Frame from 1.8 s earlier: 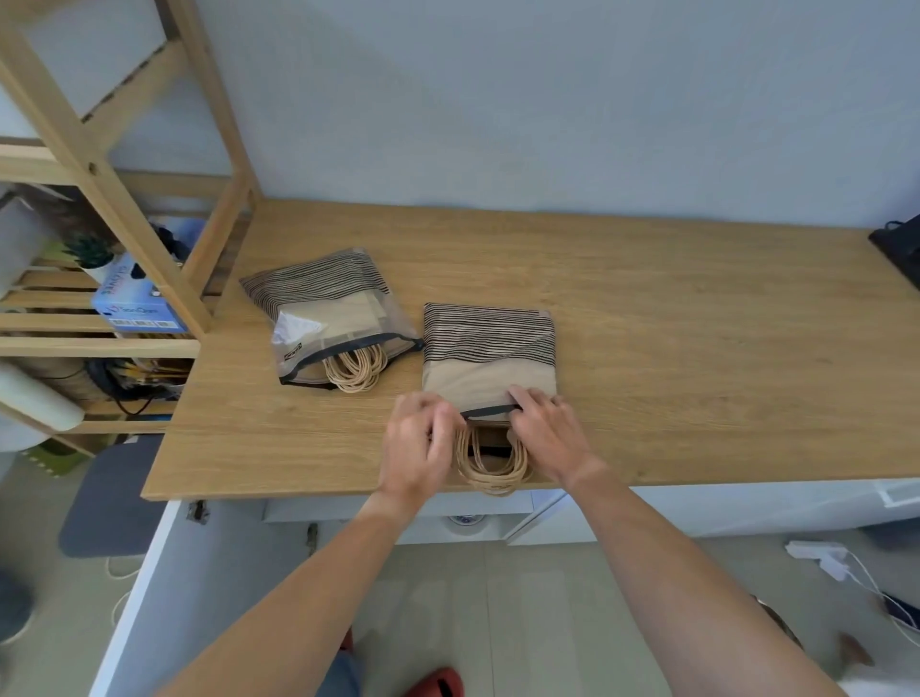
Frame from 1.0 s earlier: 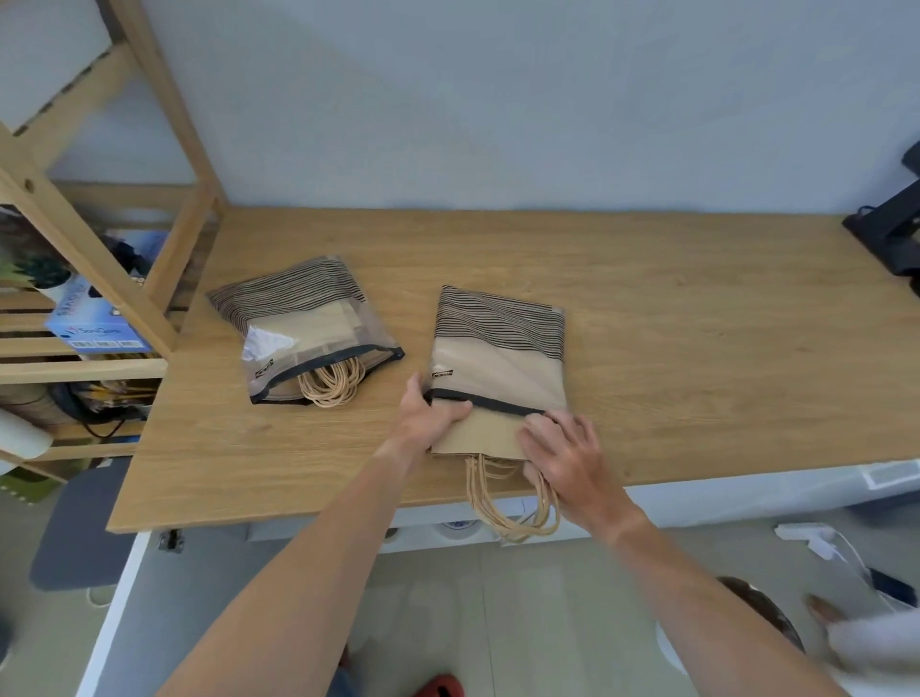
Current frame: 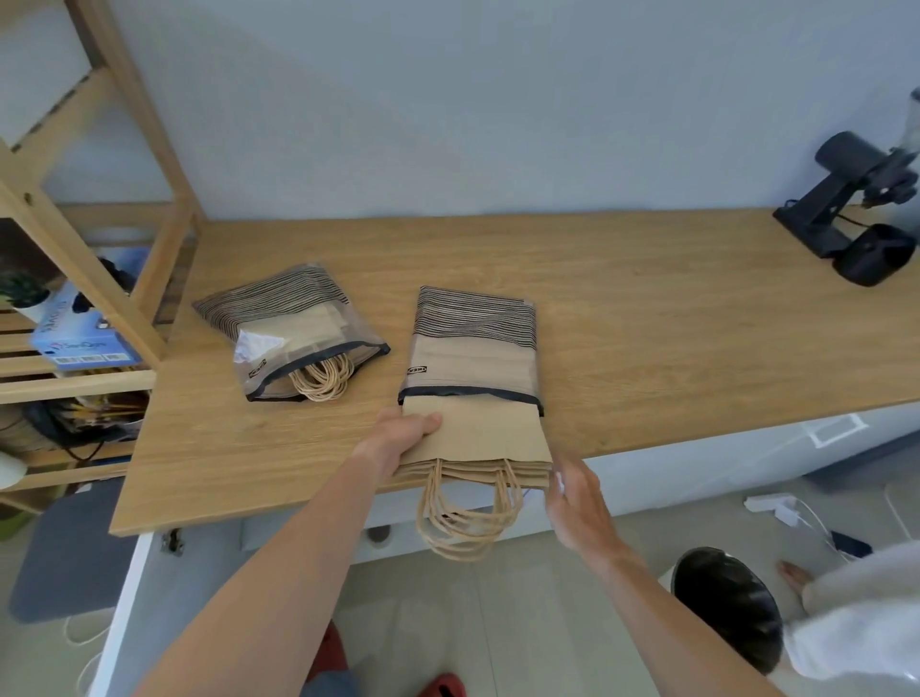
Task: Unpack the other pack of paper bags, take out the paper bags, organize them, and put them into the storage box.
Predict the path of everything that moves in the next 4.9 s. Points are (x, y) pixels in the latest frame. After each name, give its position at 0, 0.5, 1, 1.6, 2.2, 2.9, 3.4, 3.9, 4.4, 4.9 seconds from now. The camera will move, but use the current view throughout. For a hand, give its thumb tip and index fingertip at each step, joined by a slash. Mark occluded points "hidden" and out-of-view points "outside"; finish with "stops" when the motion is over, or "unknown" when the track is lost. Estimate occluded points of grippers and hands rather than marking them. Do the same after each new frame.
stack of brown paper bags: (476, 428) (417, 464) (360, 358) (385, 387) (392, 387) (395, 393) (397, 391) (391, 383) (344, 379) (336, 384)
left hand: (442, 419)/(421, 415) (384, 451)/(384, 444) (334, 344)/(317, 329) (394, 388)/(387, 362) (394, 351)/(392, 346) (416, 350)/(384, 325) (362, 361)/(350, 320) (330, 458)/(376, 404) (283, 383)/(295, 382) (277, 374)/(266, 342)
right hand: (546, 475)/(530, 454) (512, 437)/(508, 408) (483, 379)/(496, 348) (377, 331)/(359, 355) (381, 327)/(369, 333) (410, 330)/(412, 328) (421, 328)/(426, 327) (415, 368)/(406, 364) (435, 305)/(408, 322) (426, 296)/(394, 315)

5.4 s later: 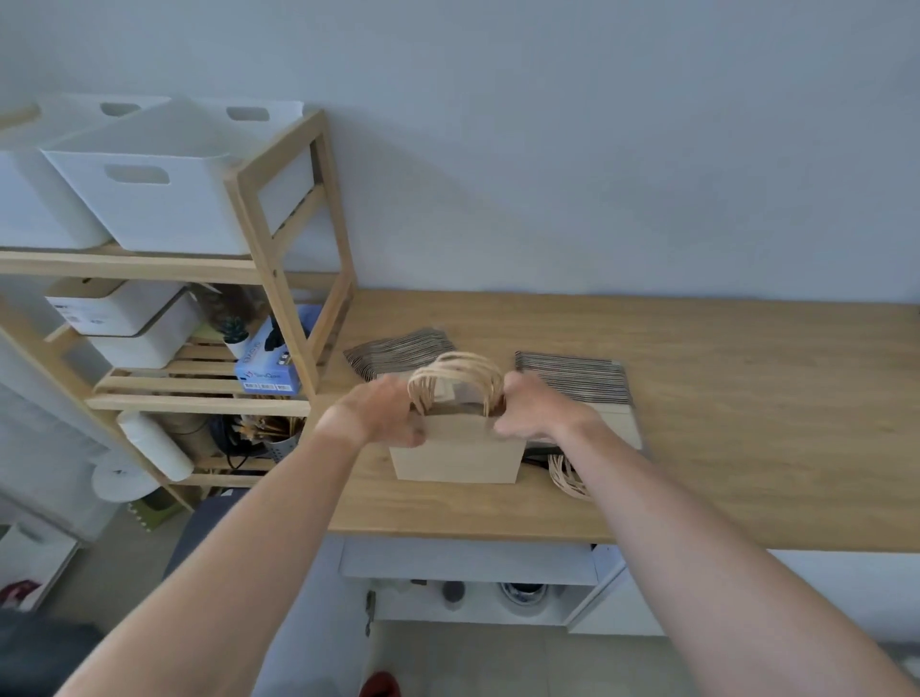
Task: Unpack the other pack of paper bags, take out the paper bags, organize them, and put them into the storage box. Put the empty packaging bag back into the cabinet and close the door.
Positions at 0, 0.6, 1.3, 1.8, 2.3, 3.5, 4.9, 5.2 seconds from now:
striped zip bag of small paper bags: (398, 359) (398, 359) (398, 359) (398, 359) (398, 359) (417, 384) (434, 654) (412, 673)
stack of brown paper bags: (457, 438) (479, 216) (182, 131) (212, 173) (213, 167) (213, 167) hidden hidden
left hand: (421, 431)/(417, 409) (436, 211)/(433, 190) (150, 133)/(157, 140) (156, 201)/(189, 175) (164, 161)/(188, 134) (392, 329)/(372, 316) (408, 691)/(407, 653) (400, 683)/(380, 632)
right hand: (503, 432)/(498, 427) (503, 217)/(505, 215) (237, 124)/(229, 130) (249, 206)/(245, 180) (214, 173)/(227, 162) (430, 348)/(450, 325) outside/(489, 626) outside/(470, 642)

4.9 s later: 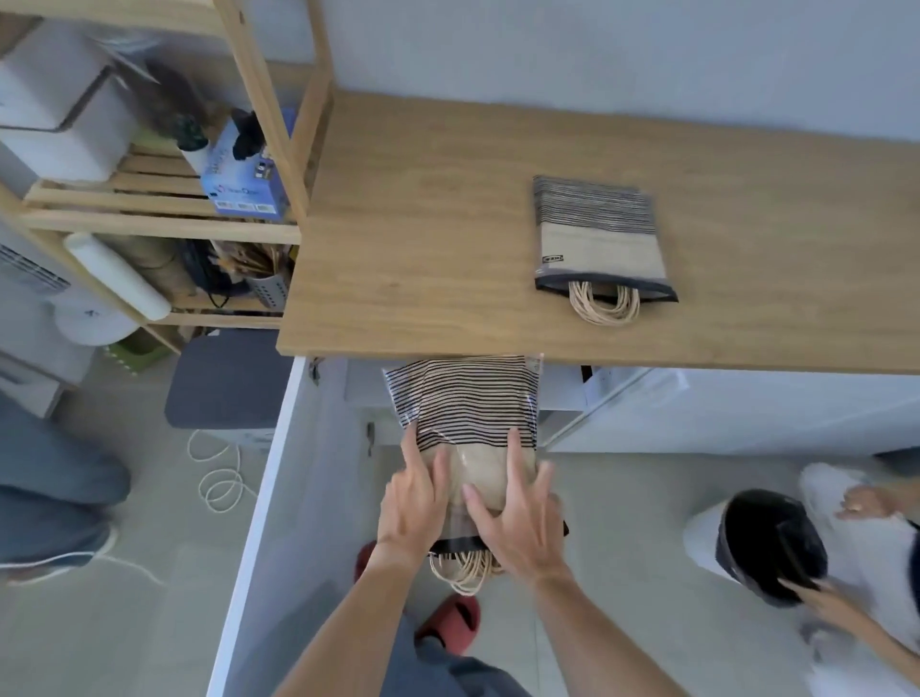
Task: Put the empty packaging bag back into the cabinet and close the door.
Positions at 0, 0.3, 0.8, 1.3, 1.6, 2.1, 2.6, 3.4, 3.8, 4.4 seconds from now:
striped zip bag of large paper bags: (599, 237) (599, 237) (599, 237) (599, 237) (599, 237) (599, 237) (592, 235) (581, 374) (559, 476) (519, 389)
striped zip bag of small paper bags: (470, 450) (449, 464) (420, 384) (422, 362) (431, 378) stops
left hand: (438, 482)/(434, 455) (428, 477)/(405, 440) (408, 384)/(392, 355) (411, 348)/(395, 329) (410, 420)/(403, 400) (496, 374)/(512, 371) (562, 256)/(540, 248) (522, 405)/(525, 399) (499, 503)/(489, 503) (498, 403)/(474, 371)
right hand: (466, 485)/(515, 430) (451, 494)/(492, 446) (423, 392)/(447, 364) (421, 361)/(447, 338) (439, 418)/(461, 392) (551, 369)/(563, 346) (593, 262)/(646, 238) (575, 421)/(631, 388) (552, 537)/(610, 495) (521, 416)/(555, 394)

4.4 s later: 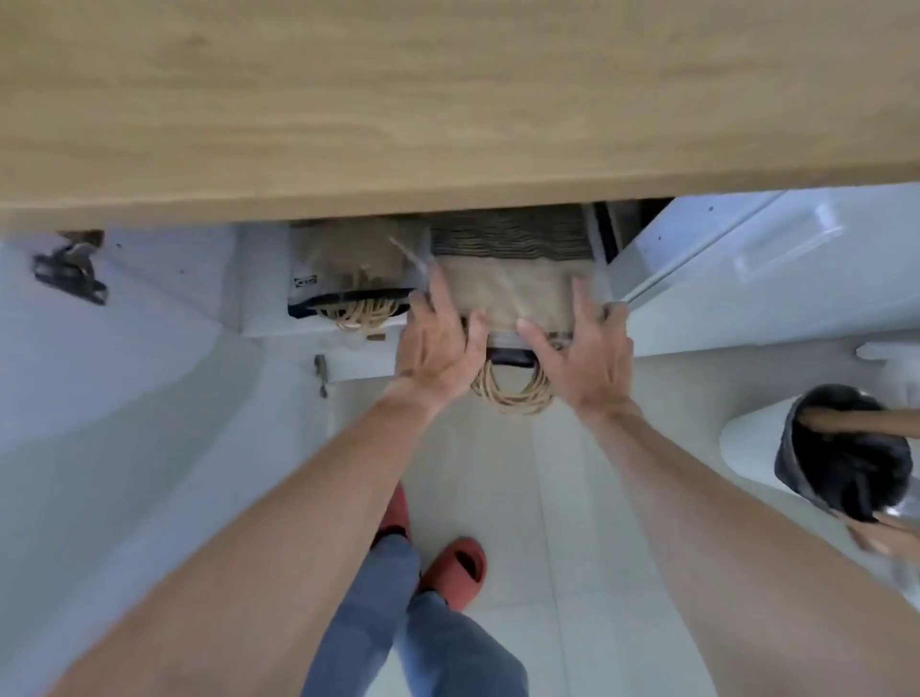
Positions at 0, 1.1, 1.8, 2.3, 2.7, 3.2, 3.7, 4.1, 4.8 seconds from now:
striped zip bag of large paper bags: (513, 276) (504, 246) (504, 246) (504, 246) (504, 246) (504, 246) (504, 246) (504, 246) hidden
white cabinet door: (129, 446) (129, 446) (129, 446) (147, 685) (229, 659) (355, 547) (440, 452) (445, 388) (454, 300)
left hand: (478, 304)/(431, 253) (438, 280)/(410, 252) (256, 551)/(203, 481) outside outside (329, 625)/(203, 540) (477, 405)/(305, 389) (534, 332)/(440, 240) (505, 99)/(451, 55)
right hand: (520, 322)/(574, 278) (507, 286)/(535, 260) (383, 527)/(434, 436) outside/(366, 560) outside/(452, 651) outside/(629, 588) (646, 549)/(731, 439) (682, 386)/(805, 311) (651, 257)/(770, 146)

